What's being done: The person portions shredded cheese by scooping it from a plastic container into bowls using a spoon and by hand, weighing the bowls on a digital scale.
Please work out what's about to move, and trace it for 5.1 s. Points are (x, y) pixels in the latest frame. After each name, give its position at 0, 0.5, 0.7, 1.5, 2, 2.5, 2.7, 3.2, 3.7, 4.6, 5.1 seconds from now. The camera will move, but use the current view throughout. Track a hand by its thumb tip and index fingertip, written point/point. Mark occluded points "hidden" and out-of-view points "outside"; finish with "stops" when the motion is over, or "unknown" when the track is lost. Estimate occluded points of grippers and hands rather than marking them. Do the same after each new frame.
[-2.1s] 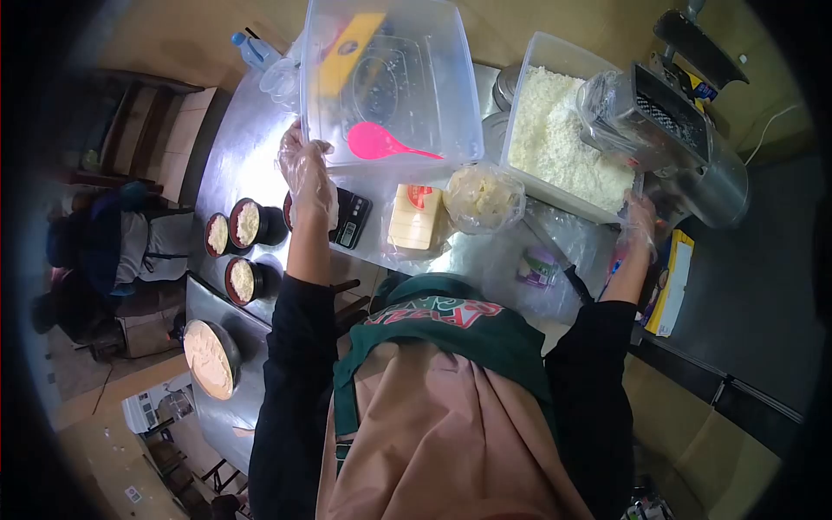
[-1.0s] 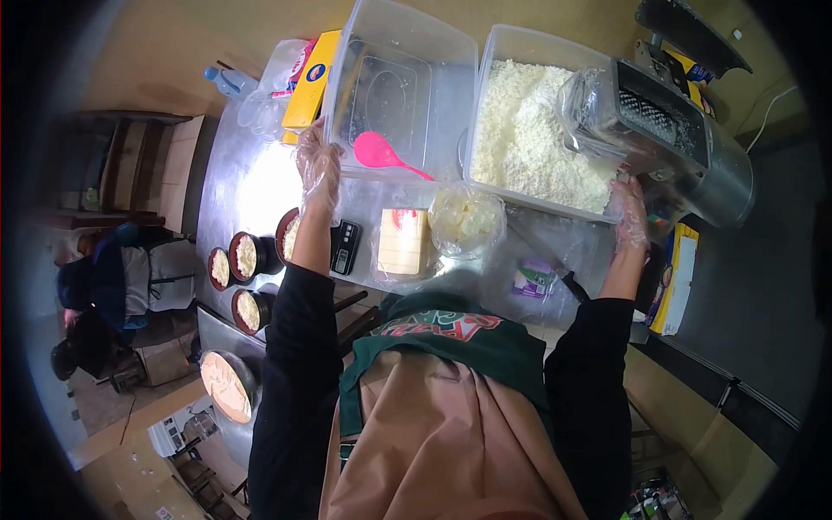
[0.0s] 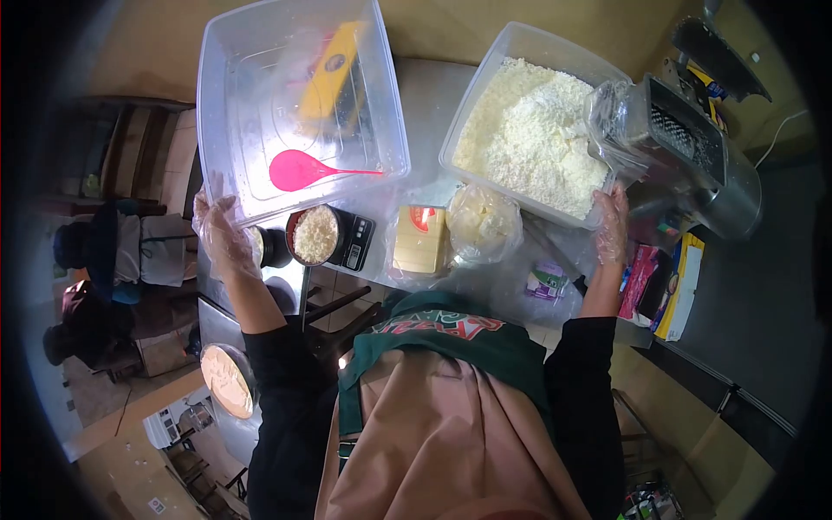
empty clear plastic container: (302, 110) (295, 124) (283, 128) (246, 160) (241, 172) (249, 178) (255, 182) (240, 185) (233, 184) (343, 80) (494, 101)
plastic container of shredded cheese: (536, 127) (528, 126) (522, 126) (495, 119) (454, 111) (431, 113) (433, 111) (436, 120) stops
pink plastic spoon: (309, 170) (302, 185) (297, 185) (273, 216) (272, 229) (277, 232) (279, 235) (268, 236) (260, 231) (339, 146) (455, 139)
left hand: (228, 202)/(221, 183) (233, 214)/(222, 197) (224, 222)/(214, 206) (208, 263)/(199, 248) (209, 279)/(200, 268) (217, 277)/(207, 267) (221, 279)/(210, 268) (214, 284)/(201, 274) (204, 282)/(194, 268) (236, 156)/(239, 133) (378, 91)/(384, 75)
right hand: (598, 192)/(601, 189) (584, 188)/(588, 187) (575, 187)/(578, 187) (547, 166)/(554, 173) (499, 134)/(508, 142) (456, 130)/(468, 134) (453, 123)/(467, 132) (457, 148)/(467, 166) (421, 204)/(432, 199) (420, 243)/(424, 219) (482, 303)/(492, 284)

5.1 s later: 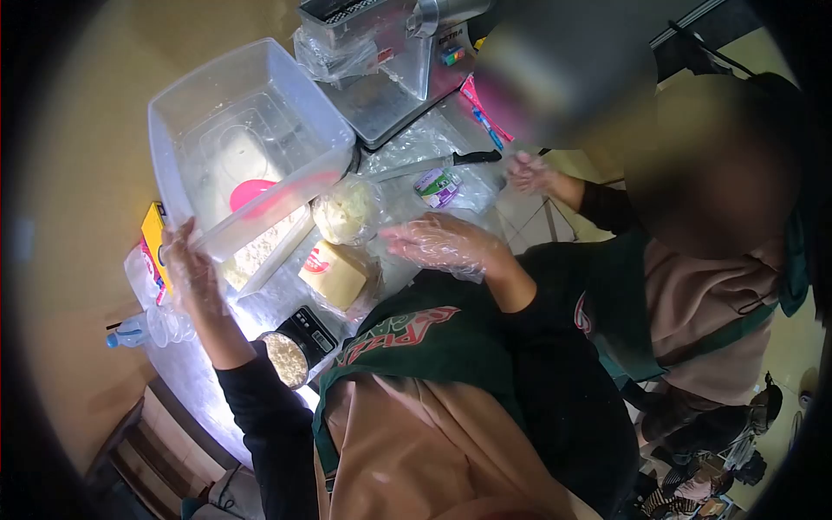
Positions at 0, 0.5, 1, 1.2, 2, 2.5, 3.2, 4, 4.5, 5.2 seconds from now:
empty clear plastic container: (247, 146) (262, 138) (232, 178) (247, 163) (300, 138) (347, 101) (347, 87) (327, 96) (306, 113) (321, 102)
pink plastic spoon: (257, 196) (273, 178) (288, 175) (294, 173) (319, 169) (359, 133) (363, 129) (354, 129) (340, 141) (355, 123)
left hand: (183, 231)/(179, 219) (248, 198)/(220, 191) (258, 210)/(227, 214) (257, 189)/(237, 196) (312, 391)/(316, 379) (254, 345)/(258, 332) (315, 234)/(314, 219) (167, 384)/(162, 377) (242, 445)/(241, 437) (269, 431)/(268, 427)
right hand: (391, 251)/(386, 235) (400, 197)/(400, 183) (331, 166)/(323, 154) (340, 158)/(329, 156) (348, 157)/(345, 148) (388, 125)/(391, 126) (390, 115)/(386, 107) (390, 122)/(381, 94) (382, 107)/(357, 86) (377, 107)/(381, 96)

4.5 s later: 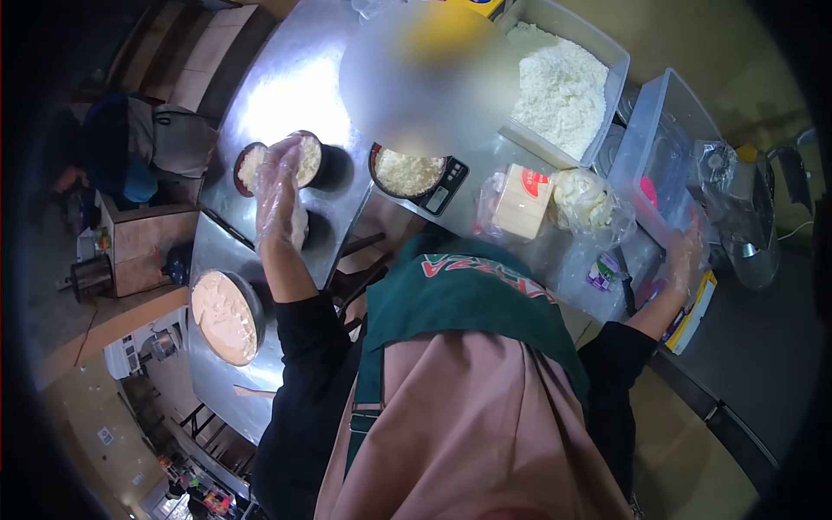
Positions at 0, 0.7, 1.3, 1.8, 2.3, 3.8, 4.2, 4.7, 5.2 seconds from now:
pink plastic spoon: (649, 192) (649, 191) (648, 190) (664, 185) (456, 133) (550, 66) (578, 112) (567, 125) (570, 133)
left hand: (295, 148)/(300, 141) (329, 179)/(327, 172) (352, 201)/(351, 196) (346, 230)/(343, 224) (354, 187)/(353, 176) (367, 154)/(356, 140) (443, 95)/(443, 81) (471, 78)/(473, 65) (420, 87)/(420, 75)
right hand: (682, 231)/(694, 206) (669, 214)/(673, 210) (656, 210)/(668, 201) (674, 209)/(676, 205) (499, 152)/(494, 135) (560, 73)/(564, 78) (592, 113)/(593, 116) (575, 121)/(583, 111) (552, 91)/(547, 80)

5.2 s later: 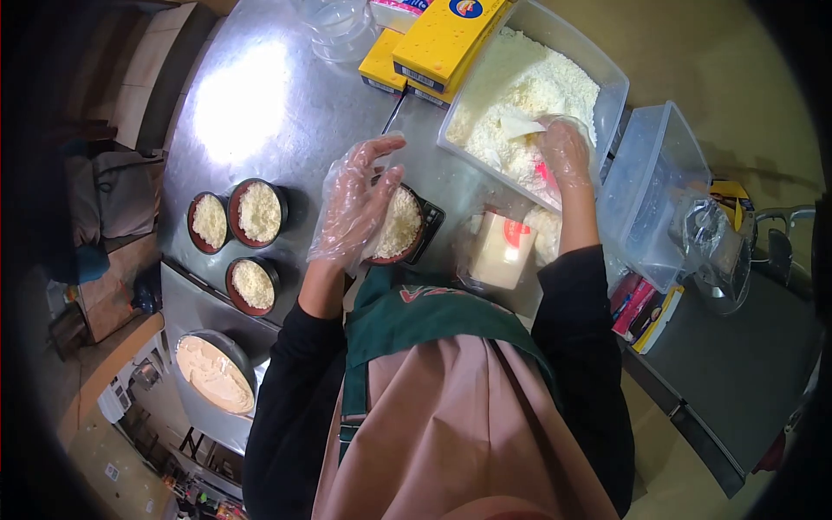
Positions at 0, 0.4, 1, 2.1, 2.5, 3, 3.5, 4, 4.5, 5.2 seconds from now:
pink plastic spoon: (545, 174) (545, 174) (545, 174) (545, 174) (545, 174) (545, 174) (561, 152) (539, 114) (576, 125) (568, 140)
clear plastic bag of cheese scraps: (546, 235) (546, 235) (546, 235) (576, 253) (572, 255) (552, 240) stops
large flat slice of cheese: (520, 123) (551, 104) (628, 144) (587, 257) hidden hidden hidden hidden hidden hidden
left hand: (400, 167)/(398, 144) (395, 180)/(395, 157) (515, 260)/(518, 238) (568, 284)/(583, 254) (571, 290)/(596, 262) (485, 211)/(493, 177) (398, 163)/(402, 126) (453, 131)/(462, 87) (476, 106)/(500, 74) (497, 145)/(501, 136)
right hand: (544, 132)/(539, 116) (565, 118)/(565, 114) (639, 166)/(631, 146) (604, 268)/(600, 259) (595, 281)/(597, 257) (597, 173)/(595, 164) (582, 166)/(587, 170) (555, 127)/(562, 140) (582, 143)/(584, 149) (531, 132)/(541, 128)

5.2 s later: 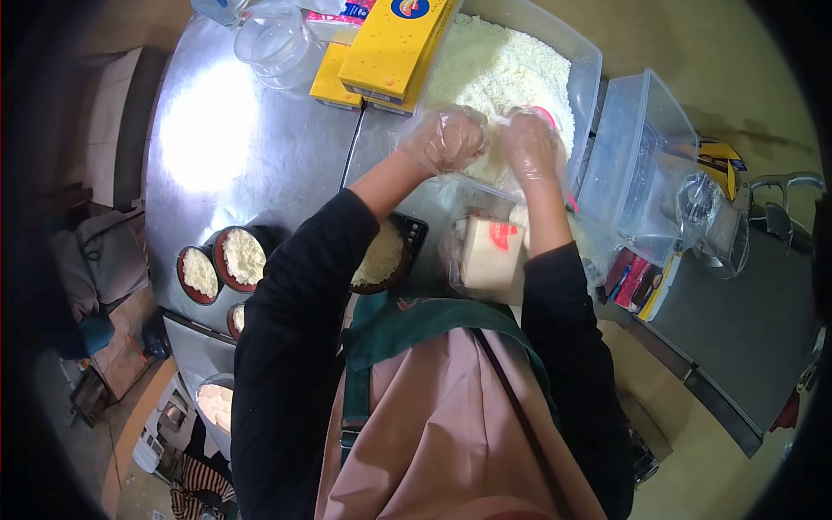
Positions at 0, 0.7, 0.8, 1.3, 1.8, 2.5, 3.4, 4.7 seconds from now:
pink plastic spoon: (546, 123) (546, 123) (546, 123) (546, 123) (546, 123) (546, 123) (546, 123) (507, 121)
left hand: (468, 150)/(471, 139) (496, 134)/(494, 127) (499, 136)/(497, 128) (432, 163)/(436, 144) (306, 268)/(300, 251) (541, 315)/(546, 288) (479, 310)/(473, 286) (437, 122)/(412, 122)
right hand: (503, 128)/(513, 121) (521, 146)/(520, 135) (510, 154)/(511, 138) (522, 120)/(524, 108) (496, 132)/(508, 106) (615, 238)/(621, 221) (616, 276)/(610, 261) (511, 137)/(514, 148)

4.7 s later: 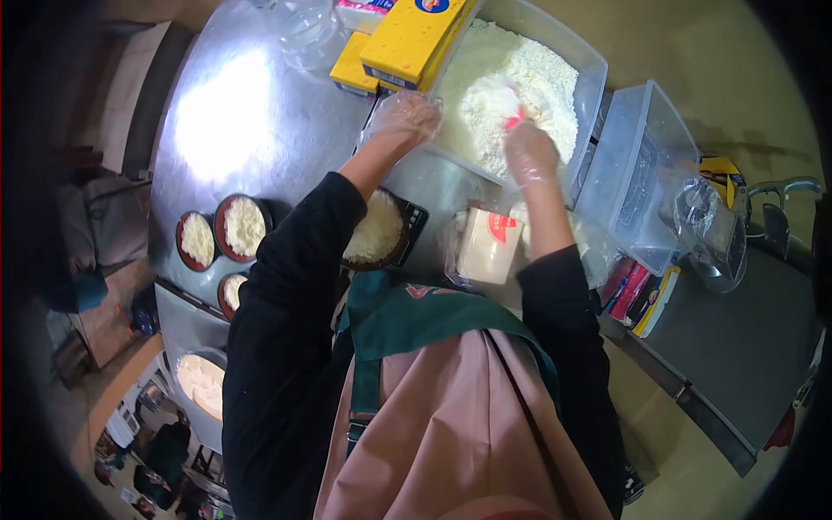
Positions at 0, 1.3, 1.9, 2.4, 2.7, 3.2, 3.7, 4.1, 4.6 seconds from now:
pink plastic spoon: (514, 120) (561, 116) (549, 127) (539, 137) (532, 144) stops
small piece of cheese: hidden hidden hidden (485, 112) (522, 102) (615, 248) hidden hidden hidden
left hand: (447, 109)/(423, 110) (435, 101)/(417, 117) (438, 92)/(418, 116) (438, 90)/(417, 114) (438, 89)/(414, 110) (440, 91)/(416, 101) (432, 95)/(418, 95) stops
right hand: (516, 131)/(518, 143) (563, 130)/(569, 133) (475, 108)/(477, 90) (503, 107)/(507, 99) (542, 108)/(540, 97) (627, 256)/(630, 244) (562, 158)/(563, 151) (543, 102)/(545, 92) (516, 52)/(521, 49)

